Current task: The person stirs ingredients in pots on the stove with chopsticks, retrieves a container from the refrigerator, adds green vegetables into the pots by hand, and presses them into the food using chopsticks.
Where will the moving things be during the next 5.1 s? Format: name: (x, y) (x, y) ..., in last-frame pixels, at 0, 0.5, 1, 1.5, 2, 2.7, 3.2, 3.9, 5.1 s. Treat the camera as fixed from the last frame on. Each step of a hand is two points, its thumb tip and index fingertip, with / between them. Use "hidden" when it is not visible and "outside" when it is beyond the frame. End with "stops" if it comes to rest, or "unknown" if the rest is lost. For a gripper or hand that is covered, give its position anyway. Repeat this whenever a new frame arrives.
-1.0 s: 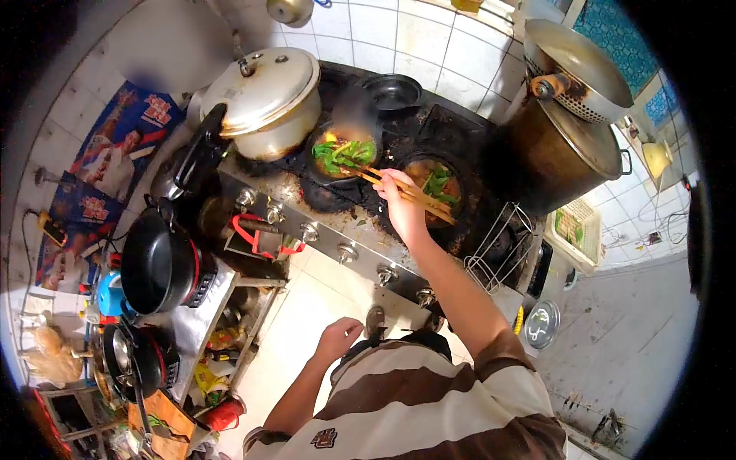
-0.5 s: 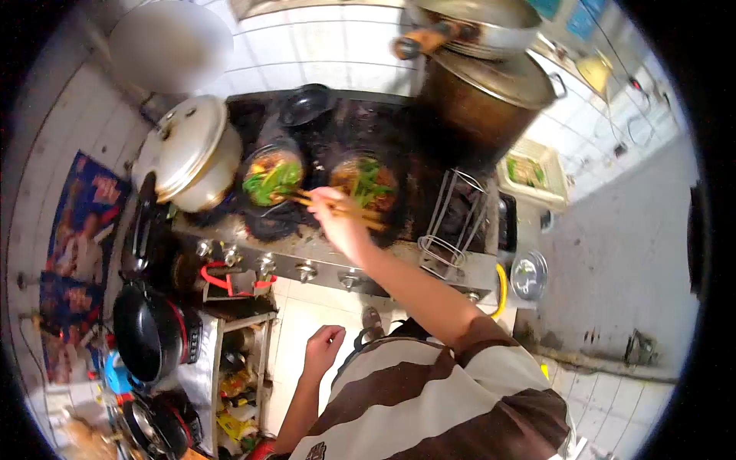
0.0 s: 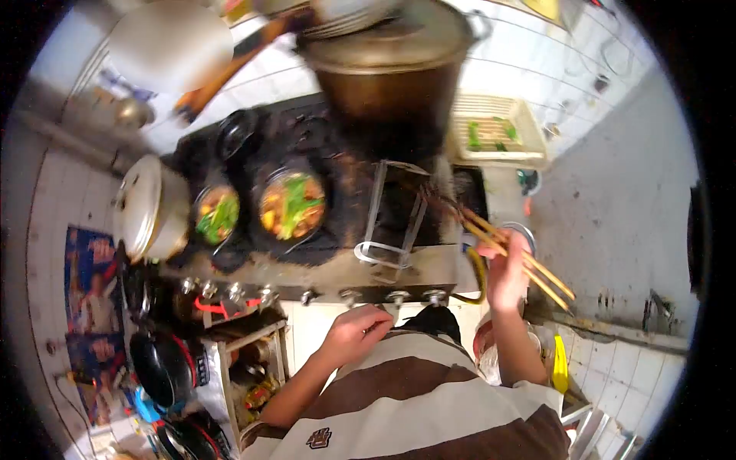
pair of long wooden chopsticks: (504, 246) (600, 241) (600, 235) (600, 216) (554, 210) (417, 291) (351, 246) (242, 236) (356, 255)
handful of green leafy vegetables: (497, 133) (497, 133) (497, 131) (498, 136) (387, 198) (272, 192) (297, 198) stops
left hand: (386, 324)/(388, 318) (511, 151)/(506, 150) (499, 132)/(489, 133) (514, 138)/(503, 136) (399, 200)/(395, 188) (260, 204)/(255, 192) (255, 311)/(253, 305) (231, 308)/(243, 306) (268, 308)/(282, 315)
right hand: (513, 239)/(499, 233) (611, 254)/(604, 252) (612, 250)/(606, 247) (614, 233)/(607, 230) (584, 234)/(571, 227) (440, 287)/(433, 273) (338, 236)/(335, 229) (226, 233)/(227, 229) (350, 238)/(348, 232)

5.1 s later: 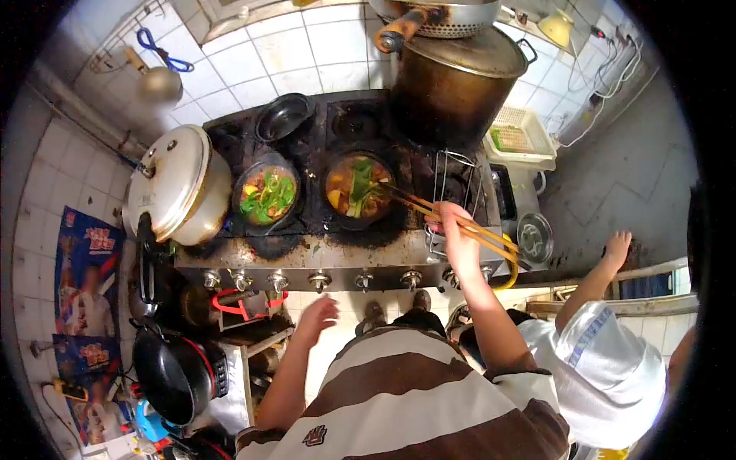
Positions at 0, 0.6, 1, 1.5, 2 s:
pair of long wooden chopsticks: (449, 222) (464, 226) (545, 181) (502, 140) (502, 140)
left hand: (324, 295)/(336, 304) (362, 283)/(380, 295) (360, 282)/(377, 293) (361, 281)/(376, 290) (315, 342)/(333, 347)
right hand: (444, 206)/(436, 203) (454, 211)/(444, 209) (540, 169)/(539, 163) (521, 171)/(518, 159) (451, 262)/(451, 236)

